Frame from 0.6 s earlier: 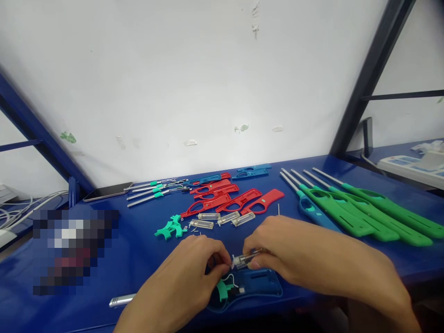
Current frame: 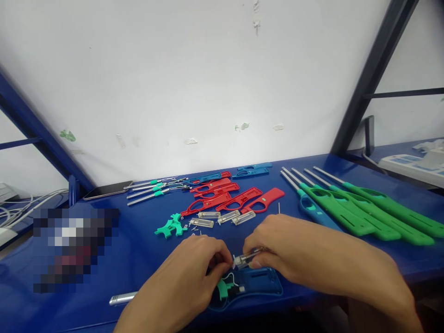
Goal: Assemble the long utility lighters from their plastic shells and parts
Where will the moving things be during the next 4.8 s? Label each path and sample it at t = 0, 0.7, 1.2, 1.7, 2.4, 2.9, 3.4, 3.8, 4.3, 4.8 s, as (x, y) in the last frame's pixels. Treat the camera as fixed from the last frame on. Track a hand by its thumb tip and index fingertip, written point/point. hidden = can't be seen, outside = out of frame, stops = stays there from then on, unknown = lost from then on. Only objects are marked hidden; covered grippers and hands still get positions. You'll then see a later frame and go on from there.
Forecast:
right hand: (256, 259)/(258, 275) (254, 260)/(260, 269) (259, 255)/(257, 268) (258, 258)/(260, 267) (256, 257)/(262, 266) (255, 255)/(259, 269) (255, 255)/(259, 267) (258, 252)/(263, 263) stops

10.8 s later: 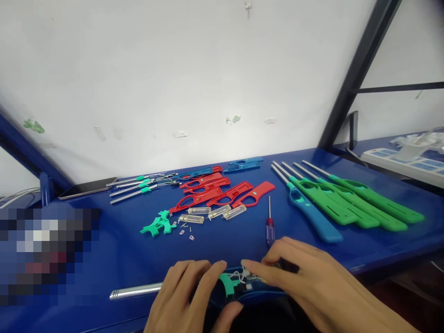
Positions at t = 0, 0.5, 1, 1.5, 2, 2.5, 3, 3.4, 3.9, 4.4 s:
blue lighter body with metal nozzle: (229, 285) (229, 283) (221, 275) (220, 274) (210, 278) (210, 278) (212, 282) (210, 277) stops
clear fuel tank: (257, 271) (253, 270) (244, 265) (244, 265) (244, 265) (244, 265) hidden hidden hidden hidden
blue lighter shell cover: (241, 167) (241, 167) (241, 167) (241, 167) (237, 162) (226, 267) (227, 281) (221, 275) stops
right hand: (284, 277)/(242, 268) (278, 270)/(254, 271) (262, 219)/(249, 212) (248, 177)/(242, 169) (242, 167)/(240, 160) (256, 252)/(228, 237) (247, 264)/(230, 251) (248, 284)/(230, 253) (246, 285)/(230, 258) (242, 283)/(227, 257)

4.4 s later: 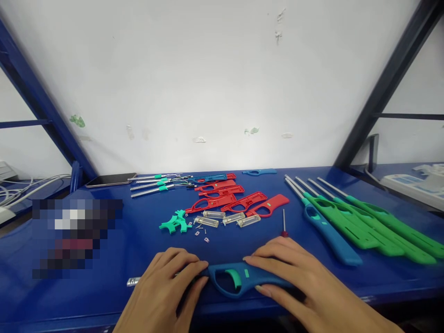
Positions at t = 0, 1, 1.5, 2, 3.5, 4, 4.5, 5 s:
blue lighter body with metal nozzle: (228, 280) (231, 280) (231, 277) (230, 274) (236, 277) (235, 270) (235, 283) (226, 274)
blue lighter shell cover: (246, 277) (249, 278) (250, 269) (251, 268) (260, 273) (261, 268) (252, 280) (247, 268)
left hand: (199, 272)/(208, 265) (194, 276)/(213, 267) (198, 276)/(206, 260) (204, 275)/(206, 247) unknown
right hand: (258, 290)/(242, 263) (262, 285)/(246, 263) (260, 281)/(251, 258) (268, 273)/(259, 265) (276, 278)/(257, 270) (265, 274)/(261, 260) (269, 289)/(253, 268) (281, 248)/(267, 240)

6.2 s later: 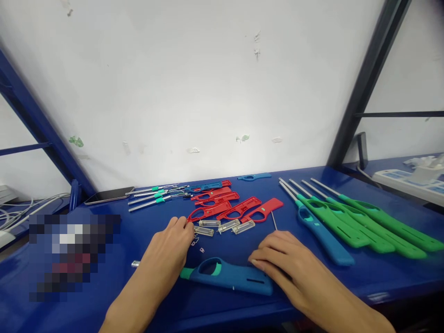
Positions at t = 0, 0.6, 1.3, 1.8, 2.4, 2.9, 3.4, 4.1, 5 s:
blue lighter body with metal nozzle: (214, 273) (214, 273) (214, 273) (214, 273) (214, 273) (214, 273) (214, 273) (198, 274) (196, 274)
purple-handled screwdriver: (275, 225) (282, 238) (295, 235) (312, 244) (307, 247) (307, 249) (307, 254) (285, 258) (280, 248)
left hand: (182, 232)/(190, 239) (201, 232)/(204, 241) (233, 241)/(233, 254) (241, 251)/(251, 261) (242, 253)/(252, 260) (242, 253)/(252, 259) (242, 255)/(253, 260) (264, 273)/(271, 283) (262, 274)/(274, 278)
right hand: (258, 260)/(249, 267) (269, 237)/(279, 251) (297, 235)/(293, 232) (316, 240)/(306, 240) (310, 246)/(302, 248) (311, 249)/(300, 249) (311, 255)/(301, 257) (282, 273)/(288, 251) (276, 254)/(277, 230)

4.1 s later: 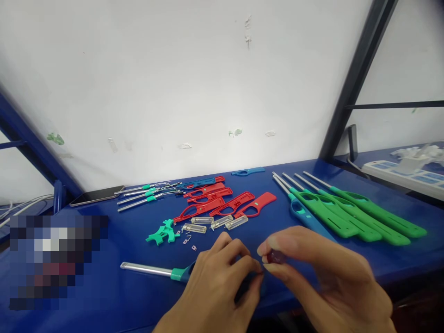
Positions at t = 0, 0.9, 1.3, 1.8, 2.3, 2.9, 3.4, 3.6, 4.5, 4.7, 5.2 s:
purple-handled screwdriver: (273, 256) (269, 245) (270, 244) (268, 246) (268, 246) (269, 236) (266, 238) (260, 245) (264, 246) (261, 245) (259, 245)
left hand: (255, 269)/(262, 279) (253, 269)/(265, 273) (251, 271)/(262, 274) (251, 271)/(264, 273) (257, 295)/(264, 270) (258, 296)/(262, 268) (257, 294)/(261, 265) (260, 291)/(263, 266) stops
right hand: (271, 270)/(275, 250) (266, 250)/(266, 227) (268, 250)/(271, 223) (265, 251)/(260, 228) (265, 253)/(264, 230) (266, 236)/(266, 211) (260, 243)/(259, 220) (257, 250)/(252, 232) (269, 237)/(252, 227) (260, 243)/(243, 222) (259, 235)/(247, 223)

